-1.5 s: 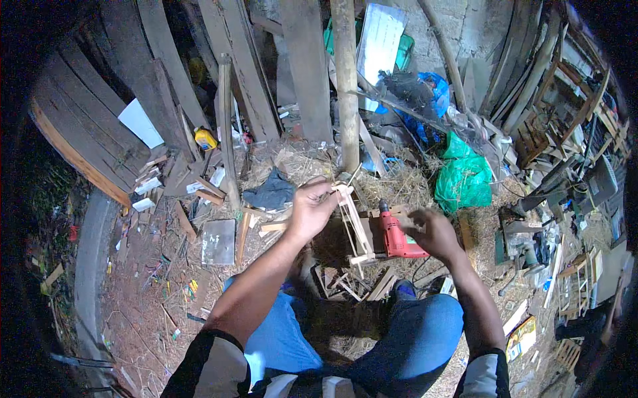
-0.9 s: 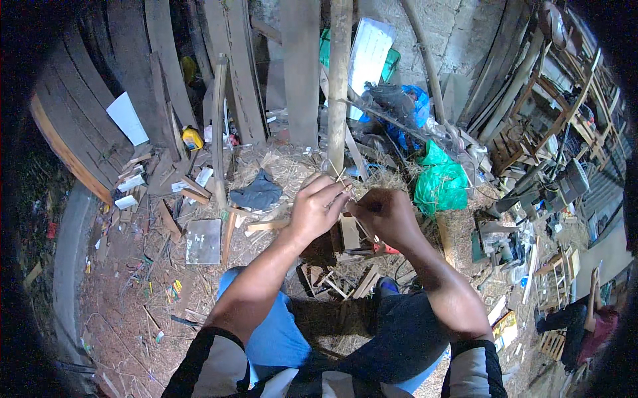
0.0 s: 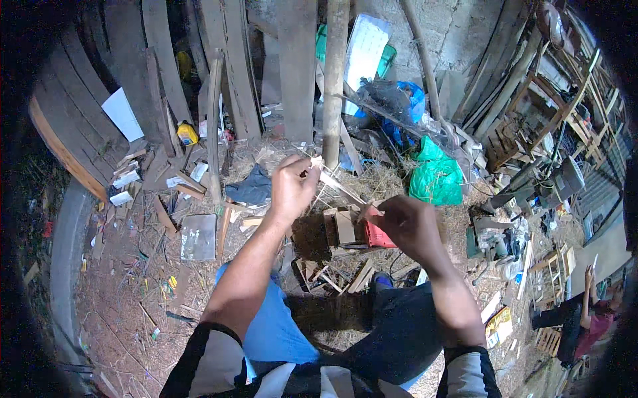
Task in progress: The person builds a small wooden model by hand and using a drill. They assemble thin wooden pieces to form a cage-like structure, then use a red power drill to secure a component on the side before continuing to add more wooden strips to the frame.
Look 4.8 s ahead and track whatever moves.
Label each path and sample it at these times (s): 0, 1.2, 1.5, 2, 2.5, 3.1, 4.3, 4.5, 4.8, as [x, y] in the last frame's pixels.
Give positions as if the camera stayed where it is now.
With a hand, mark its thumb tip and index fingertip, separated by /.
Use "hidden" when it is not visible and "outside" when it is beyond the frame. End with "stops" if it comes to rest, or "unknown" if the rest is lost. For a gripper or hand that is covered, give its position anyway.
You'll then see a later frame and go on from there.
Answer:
small wooden cage frame: [342, 189] [353, 199] [355, 197] [354, 197] [355, 195] [361, 198] [338, 173] [338, 174] [333, 172]
left hand: [316, 169]/[313, 165] [330, 177]/[328, 172] [332, 176]/[330, 169] [325, 171]/[325, 165] [326, 169]/[326, 162] [331, 173]/[332, 167] [343, 174]/[353, 170] [344, 177]/[349, 176] [334, 174]/[339, 176]
right hand: [376, 217]/[382, 214] [401, 192]/[404, 197] [406, 187]/[413, 194] [405, 184]/[412, 187] [406, 185]/[409, 188] [408, 185]/[411, 190] [384, 175]/[389, 167] [376, 179]/[383, 166] [407, 169]/[400, 159]

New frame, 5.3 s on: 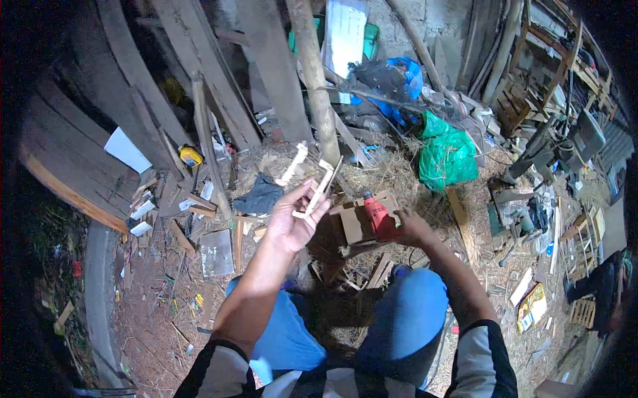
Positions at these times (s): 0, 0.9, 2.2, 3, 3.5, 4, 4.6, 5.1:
small wooden cage frame: [307, 181] [321, 193] [371, 219] [370, 220] [368, 220] [375, 223] stops
red power drill: [379, 218] [390, 211] [426, 262] [440, 267] [412, 270] stops
left hand: [303, 182]/[309, 183] [322, 195]/[329, 194] [366, 229]/[372, 222] [376, 232]/[376, 220] [374, 243]/[377, 223] [377, 249]/[385, 229] [373, 248]/[378, 225] [373, 247]/[378, 225]
right hand: [394, 233]/[395, 213] [396, 229]/[399, 225] [428, 284]/[428, 282] [444, 289]/[441, 285] [419, 288]/[415, 283] stops

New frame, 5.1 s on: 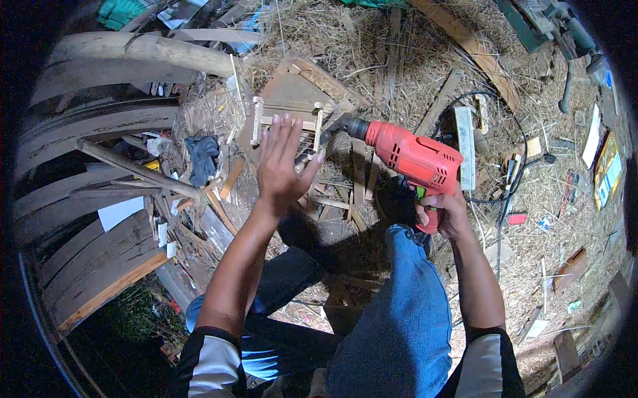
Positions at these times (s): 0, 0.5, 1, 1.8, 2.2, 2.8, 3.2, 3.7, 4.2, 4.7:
right hand: [429, 200]/[417, 184] [433, 196]/[418, 175] [429, 195]/[414, 172] [436, 200]/[422, 168] stops

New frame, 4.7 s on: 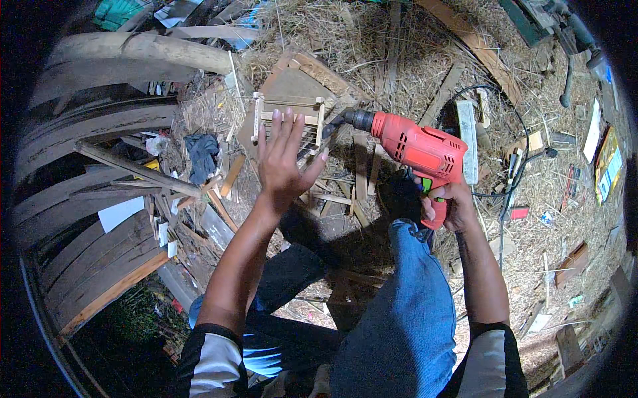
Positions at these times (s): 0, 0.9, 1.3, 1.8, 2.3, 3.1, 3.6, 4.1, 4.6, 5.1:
red power drill: [419, 147] [416, 148] [418, 146] [417, 147] [416, 146] [416, 147] [416, 145] [418, 147] [430, 157] [441, 156]
right hand: [441, 194]/[424, 159] [438, 195]/[422, 163] [439, 193]/[420, 168] [440, 194]/[421, 166] [439, 196]/[420, 165] [438, 195]/[420, 164] [439, 191]/[422, 164] [442, 196]/[424, 165] [451, 212]/[436, 176] [455, 216]/[441, 178]

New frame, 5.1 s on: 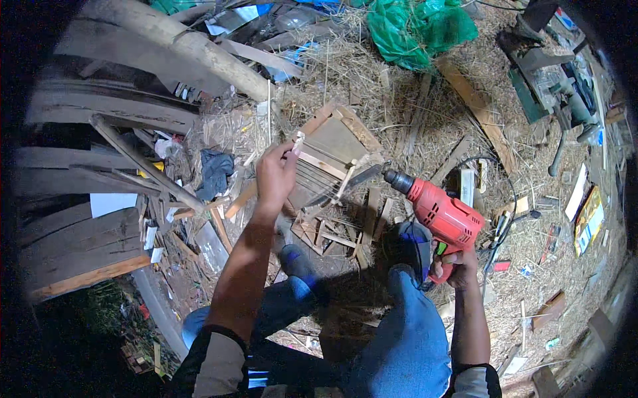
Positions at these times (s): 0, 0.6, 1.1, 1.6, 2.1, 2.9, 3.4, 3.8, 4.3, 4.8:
red power drill: [444, 214] [423, 215] [415, 207] [418, 205] stops
left hand: [295, 151]/[291, 145] [342, 190]/[335, 170] [348, 197]/[339, 169] [349, 197]/[341, 169] [349, 197]/[341, 169] [350, 199]/[344, 168] [348, 199]/[342, 167] [346, 201]/[343, 167] stops
right hand: [450, 263]/[441, 232] [433, 257]/[423, 238] [426, 252]/[416, 224] [429, 250]/[418, 221] stops

